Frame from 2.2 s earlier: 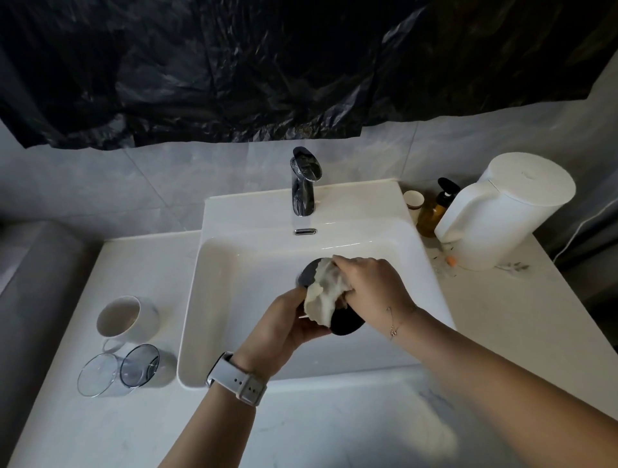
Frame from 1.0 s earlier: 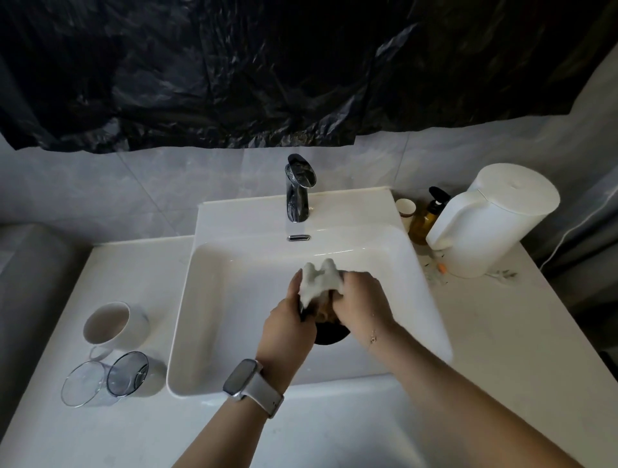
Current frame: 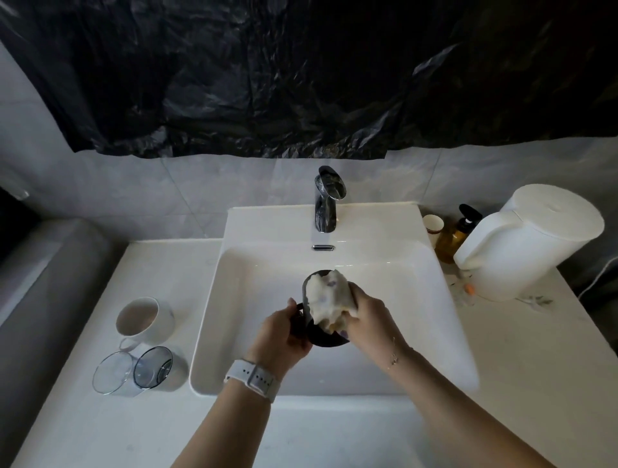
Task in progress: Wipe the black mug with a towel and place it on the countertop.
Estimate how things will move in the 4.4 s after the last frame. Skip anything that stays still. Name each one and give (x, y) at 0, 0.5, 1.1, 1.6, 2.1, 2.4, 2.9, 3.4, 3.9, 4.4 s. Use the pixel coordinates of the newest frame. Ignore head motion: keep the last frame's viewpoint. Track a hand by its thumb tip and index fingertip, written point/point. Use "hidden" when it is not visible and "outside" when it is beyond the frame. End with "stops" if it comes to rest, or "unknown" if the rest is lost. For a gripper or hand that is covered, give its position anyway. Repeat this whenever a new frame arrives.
black mug: (325, 314) (305, 283) (306, 280) (337, 280) (354, 300) (354, 293) (357, 298) (357, 309) (342, 323) (341, 313)
cream patterned towel: (329, 300) (370, 265) (320, 269) (360, 289) (403, 302) (396, 331) (403, 315) (395, 321) (375, 332) (336, 310)
left hand: (298, 301)/(309, 306) (288, 290)/(287, 310) (301, 290)/(308, 302) (319, 289)/(314, 309) (342, 322)/(331, 324) (340, 325)/(325, 327) (343, 326)/(328, 326) (342, 334)/(344, 331) (323, 291)/(338, 299) (327, 301)/(330, 301)
right hand: (346, 318)/(336, 293) (363, 262)/(352, 260) (331, 270)/(317, 236) (380, 306)/(356, 262) (382, 289)/(379, 275) (400, 312)/(374, 313) (412, 295)/(394, 285) (389, 323)/(391, 327) (373, 329)/(375, 342) (342, 314)/(319, 285)

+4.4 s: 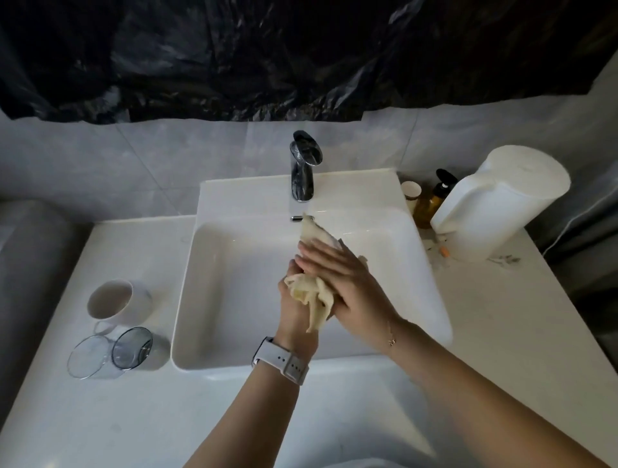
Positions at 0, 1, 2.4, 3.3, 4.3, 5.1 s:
black mug: (321, 281) (317, 262) (220, 342) (129, 284) (183, 223) (191, 214)
cream patterned towel: (315, 275) (426, 283) (414, 388) hidden hidden hidden
white mug: (119, 304) (119, 304) (119, 304) (114, 301) (142, 225) (153, 213)
left hand: (307, 270)/(310, 270) (291, 249)/(313, 253) (178, 352)/(201, 340) (101, 323)/(97, 332) (136, 242)/(139, 250) (98, 277)/(98, 269)
right hand: (322, 281)/(298, 253) (423, 268)/(425, 263) (241, 348)/(242, 381) (129, 301)/(123, 325) (179, 234)/(168, 241) (135, 288)/(134, 275)

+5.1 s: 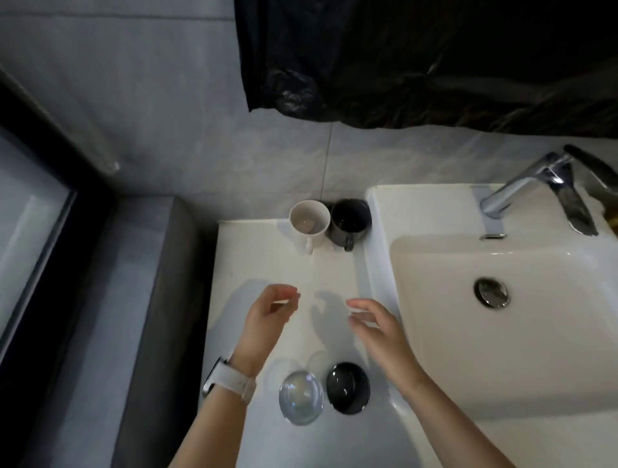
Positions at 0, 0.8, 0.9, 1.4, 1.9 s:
clear glass: (301, 397) (275, 359) (259, 334) (235, 244) (240, 222)
dark tinted glass: (348, 388) (327, 353) (316, 330) (268, 226) (272, 217)
left hand: (294, 302)/(296, 294) (293, 383)/(264, 342) (276, 352)/(247, 319) (248, 251)/(223, 230) (253, 229)/(228, 210)
right hand: (350, 319)/(346, 304) (316, 380)/(336, 337) (303, 352)/(323, 317) (259, 242)/(279, 214) (264, 233)/(288, 210)

